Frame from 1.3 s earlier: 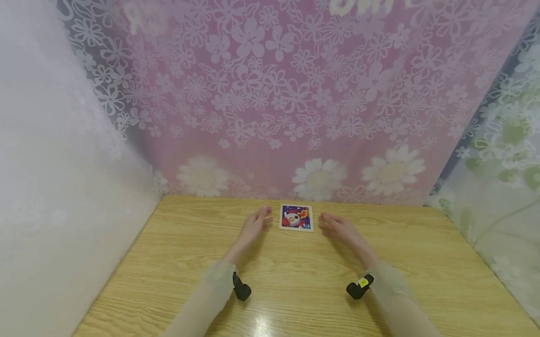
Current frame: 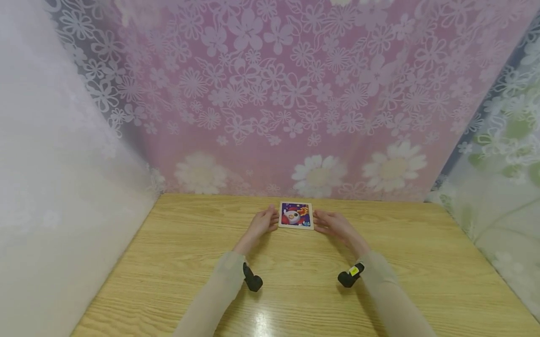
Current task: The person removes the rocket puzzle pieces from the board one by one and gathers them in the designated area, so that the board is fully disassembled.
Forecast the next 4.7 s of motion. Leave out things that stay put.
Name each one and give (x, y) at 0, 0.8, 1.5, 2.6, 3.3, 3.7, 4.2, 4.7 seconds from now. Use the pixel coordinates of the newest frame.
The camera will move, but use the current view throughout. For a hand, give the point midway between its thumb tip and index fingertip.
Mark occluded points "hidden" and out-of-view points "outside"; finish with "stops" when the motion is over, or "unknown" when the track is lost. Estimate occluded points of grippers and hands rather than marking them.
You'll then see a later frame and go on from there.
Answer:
square wooden puzzle board: (296, 215) (296, 218) (297, 221) (299, 228) (299, 234) (299, 236) (299, 239) (301, 241)
left hand: (281, 208) (281, 209) (280, 213) (279, 221) (280, 225) (280, 228) (280, 230) (280, 233)
right hand: (321, 212) (321, 215) (323, 217) (326, 223) (327, 229) (327, 232) (328, 235) (329, 237)

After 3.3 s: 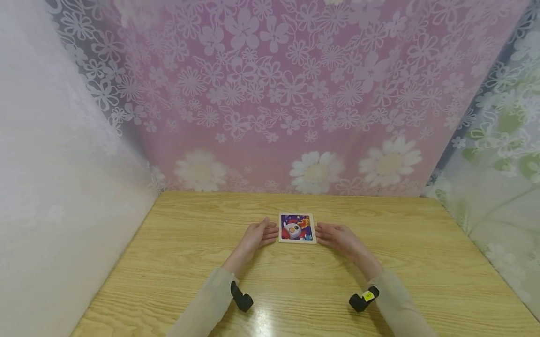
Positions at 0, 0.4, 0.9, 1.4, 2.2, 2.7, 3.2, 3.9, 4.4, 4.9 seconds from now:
square wooden puzzle board: (297, 228) (297, 230) (297, 233) (298, 236) (298, 240) (299, 244) (300, 246) (300, 250) stops
left hand: (278, 221) (278, 224) (278, 226) (278, 229) (279, 233) (278, 236) (279, 239) (279, 242) (277, 237) (302, 244)
right hand: (324, 224) (325, 227) (325, 229) (326, 232) (328, 236) (329, 240) (329, 242) (331, 246) (335, 243) (330, 227)

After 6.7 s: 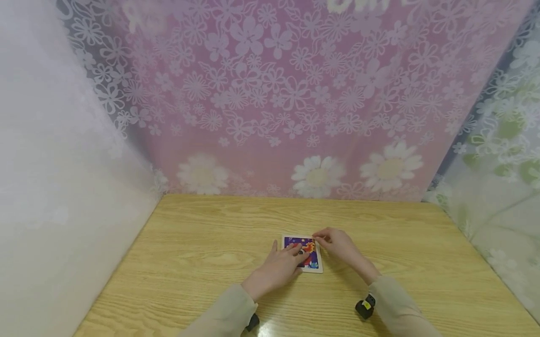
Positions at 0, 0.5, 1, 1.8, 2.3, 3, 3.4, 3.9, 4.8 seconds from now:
purple and orange puzzle piece: hidden hidden (313, 240) (311, 241) (310, 240) (310, 242) (310, 242) (316, 239) (346, 235)
right hand: (319, 238) (320, 240) (317, 241) (314, 240) (315, 237) (317, 237) (317, 236) (323, 233) (352, 229)

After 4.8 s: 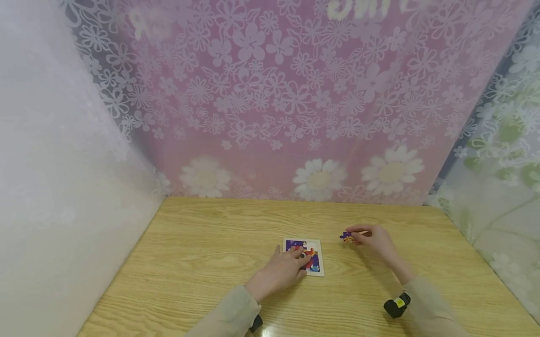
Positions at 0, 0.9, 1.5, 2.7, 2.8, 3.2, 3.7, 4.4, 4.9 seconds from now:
purple and orange puzzle piece: (347, 238) (376, 234) (387, 238) stops
right hand: (353, 232) (383, 230) (393, 236) (389, 224) (386, 222) (373, 219) (354, 222) (330, 230) (317, 238)

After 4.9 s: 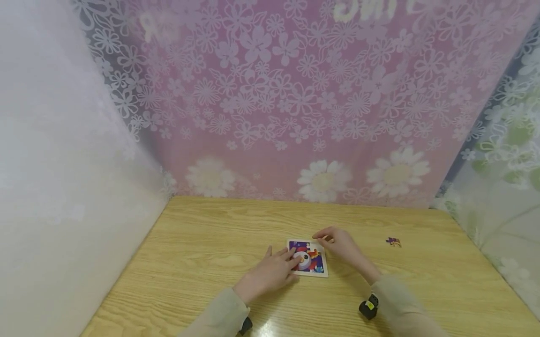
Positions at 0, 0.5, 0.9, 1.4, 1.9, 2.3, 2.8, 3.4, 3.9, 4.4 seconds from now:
purple and red puzzle piece: (305, 246) (305, 246) (305, 246) (305, 246) (305, 245) (305, 245) (306, 244) (313, 237) (317, 236) (325, 237)
right hand: (321, 239) (317, 245) (316, 247) (315, 246) (313, 242) (312, 241) (312, 238) (318, 230) (323, 230) (330, 230)

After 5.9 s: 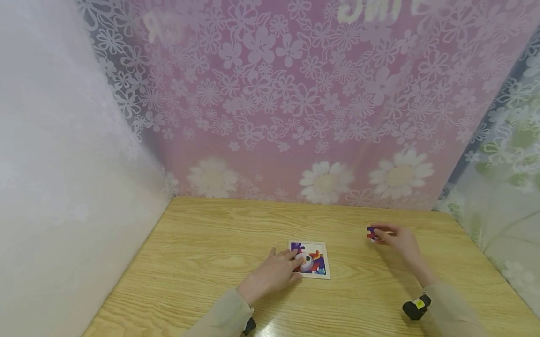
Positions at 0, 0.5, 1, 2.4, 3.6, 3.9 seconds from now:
right hand: (377, 226) (379, 234) (375, 237) (346, 231) (312, 242) (309, 242)

